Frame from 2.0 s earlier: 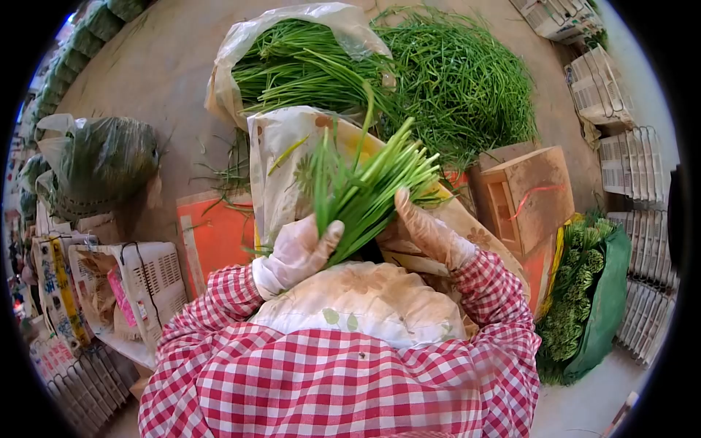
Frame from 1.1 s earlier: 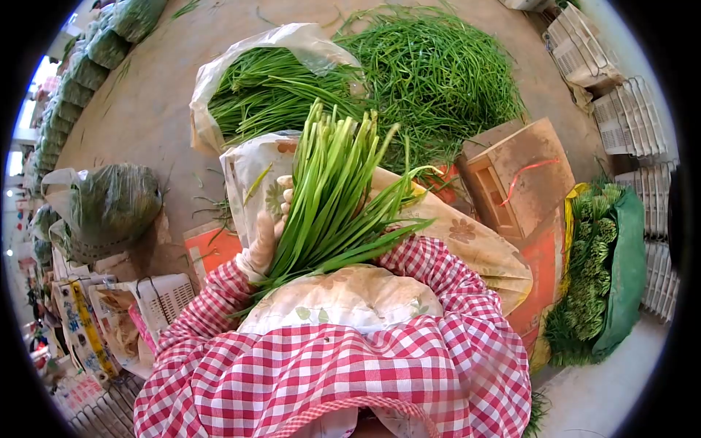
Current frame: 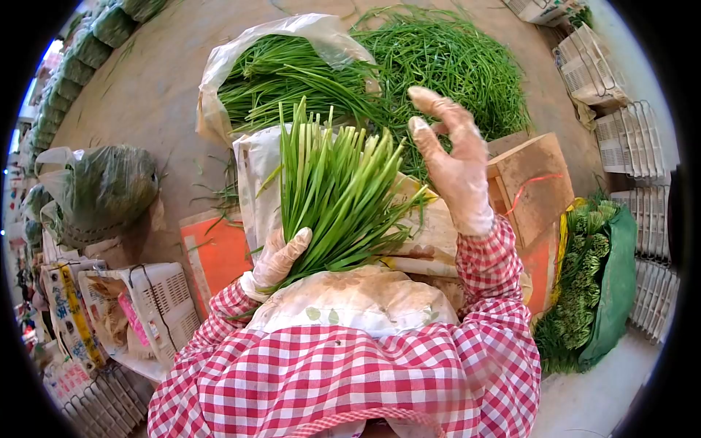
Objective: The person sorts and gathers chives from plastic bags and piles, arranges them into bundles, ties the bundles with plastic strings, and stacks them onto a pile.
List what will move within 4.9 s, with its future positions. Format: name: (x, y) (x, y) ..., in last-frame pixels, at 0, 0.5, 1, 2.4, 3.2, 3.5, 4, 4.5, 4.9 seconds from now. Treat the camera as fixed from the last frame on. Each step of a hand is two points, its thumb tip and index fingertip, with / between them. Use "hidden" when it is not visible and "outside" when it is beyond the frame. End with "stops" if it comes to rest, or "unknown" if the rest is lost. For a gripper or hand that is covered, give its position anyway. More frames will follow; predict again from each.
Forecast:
bunch of green chives: (334, 197) (340, 204) (328, 203) (329, 207) (328, 206) (336, 201) (343, 210) (345, 209) (343, 201)
left hand: (305, 232)/(315, 212) (300, 236)/(318, 226) (300, 241)/(316, 230) (277, 220)/(304, 208) (278, 221)/(305, 211) (286, 221)/(309, 212) (289, 223)/(318, 218) (292, 233)/(312, 221) (290, 229)/(312, 223)
right hand: (413, 127)/(420, 94) (378, 109)/(379, 102) (344, 198)/(346, 165) (351, 148)/(345, 147) (358, 148)/(365, 147) (451, 28)/(460, 16) (345, 126)/(360, 117) (338, 131)/(335, 118) (371, 66)/(373, 71)

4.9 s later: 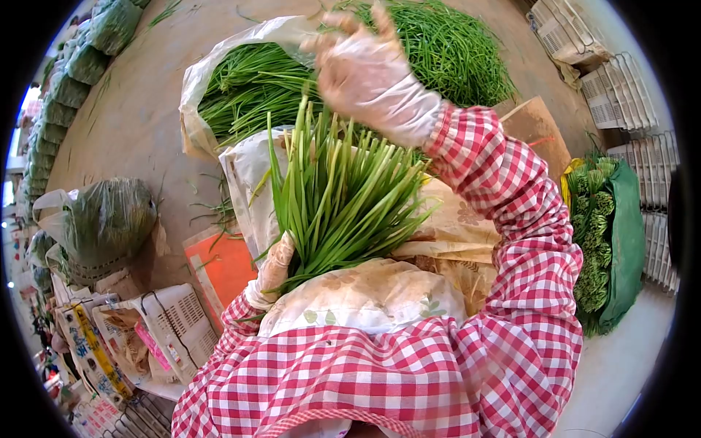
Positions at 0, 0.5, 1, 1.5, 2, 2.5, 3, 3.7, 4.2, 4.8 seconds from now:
bunch of green chives: (334, 197) (334, 207) (324, 202) (313, 198) (323, 200) (302, 204) (313, 199) (309, 199) (321, 193) (328, 194)
left hand: (285, 233)/(307, 223) (276, 231)/(312, 219) (240, 237)/(277, 203) (265, 240)/(289, 222) (290, 235)/(301, 223) (283, 232)/(302, 219) (277, 234)/(300, 224) (282, 232)/(304, 223) (287, 239)/(298, 233) (291, 234)/(303, 215)
right hand: (335, 58)/(339, 63) (327, 151)/(314, 140) (418, 47)/(428, 66) (357, 175)/(372, 152) (396, 68)/(408, 66) (316, 186)/(319, 170) (424, 34)/(422, 38) (330, 161)/(335, 163) (405, 61)/(416, 67) (374, 28)/(368, 37)

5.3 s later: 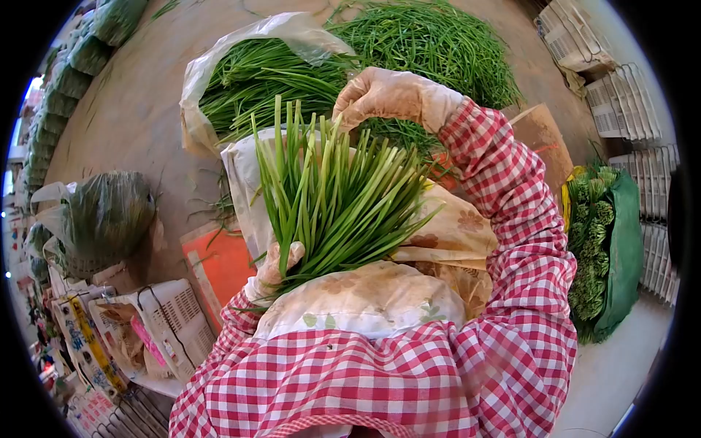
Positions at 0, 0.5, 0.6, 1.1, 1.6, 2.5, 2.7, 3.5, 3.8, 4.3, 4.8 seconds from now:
bunch of green chives: (334, 197) (333, 197) (333, 197) (331, 196) (323, 197) (377, 92) (423, 72) (474, 184) (504, 205) (499, 214) (456, 219)
left hand: (288, 247)/(293, 230) (286, 235)/(298, 228) (282, 230)/(301, 227) (267, 238)/(306, 222) (250, 235)/(280, 209) (388, 185)/(364, 131) (417, 259)/(450, 166) (278, 167)/(298, 171) (219, 193)/(242, 174) (366, 203)/(410, 174) (229, 177)/(289, 167)
right hand: (341, 126)/(339, 126) (344, 133)/(350, 135) (347, 133)/(353, 132) (407, 20)/(414, 26) (448, 197)/(444, 194) (377, 139)/(353, 122) (444, 80)/(385, 68) (504, 206)/(440, 183) (539, 206)/(478, 178) (534, 213)/(463, 182) (483, 230)/(414, 188)

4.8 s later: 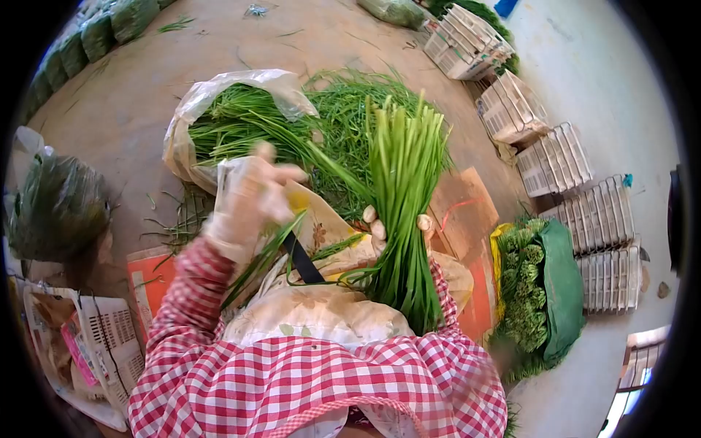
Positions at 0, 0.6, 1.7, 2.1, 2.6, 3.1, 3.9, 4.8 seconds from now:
bunch of green chives: (403, 214) (340, 199) (341, 216) (339, 217) (345, 216) (343, 216) (335, 222) (403, 42)
left hand: (260, 151)/(294, 164) (302, 138)/(335, 131) (345, 162)/(364, 129) (342, 164)/(372, 149) (336, 157)/(365, 153) (347, 155)/(371, 131) (331, 155)/(349, 133) outside
right hand: (423, 217)/(373, 196) (365, 218)/(316, 228) (353, 79)/(345, 91) (342, 131)/(336, 134) (336, 133)/(331, 110) (390, 68)/(360, 60) (534, 24)/(526, 24) (349, 74)/(423, 28)

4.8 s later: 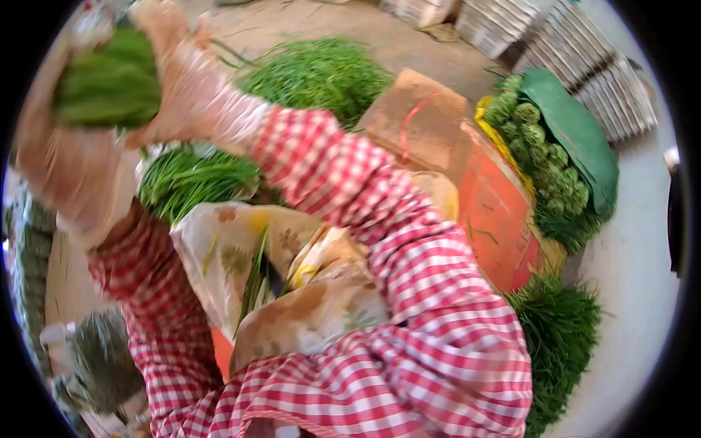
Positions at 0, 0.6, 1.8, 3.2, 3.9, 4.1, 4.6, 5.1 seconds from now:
bunch of green chives: (107, 85) (460, 79) (439, 96) stops
smaller bunch of green chives: hidden hidden hidden (193, 186) (188, 200) (195, 199) (186, 193) (195, 192)
right hand: (127, 141)/(138, 31) (457, 80)/(453, 58) (136, 140)/(142, 149) (186, 190)/(163, 190) (185, 220)/(160, 197) (199, 222)/(173, 209) (191, 217)/(163, 202) (188, 205)/(179, 202)

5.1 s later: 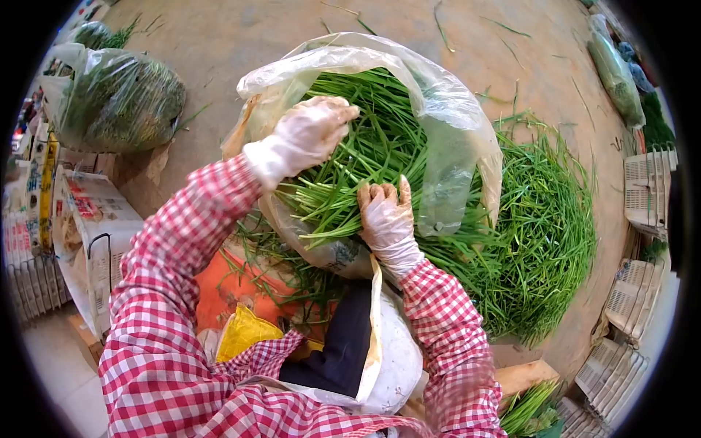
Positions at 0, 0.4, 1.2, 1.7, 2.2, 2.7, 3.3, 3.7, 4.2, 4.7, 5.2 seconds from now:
smaller bunch of green chives: (394, 214) (388, 230) (388, 253) (384, 266) (390, 261) (567, 321) outside outside (327, 437) (309, 425) (324, 431)
left hand: (350, 134)/(354, 114) (328, 229)/(337, 223) (309, 252)/(320, 243) (315, 261)/(314, 263) (304, 218)/(320, 231) (369, 211)/(379, 180) outside outside outside/(298, 435) outside/(288, 426) outside/(297, 436)
right hand: (369, 204)/(369, 185) (362, 236)/(359, 180) (346, 242)/(327, 214) (348, 264)/(341, 248) (352, 270)/(343, 242) (625, 329)/(634, 312) unknown

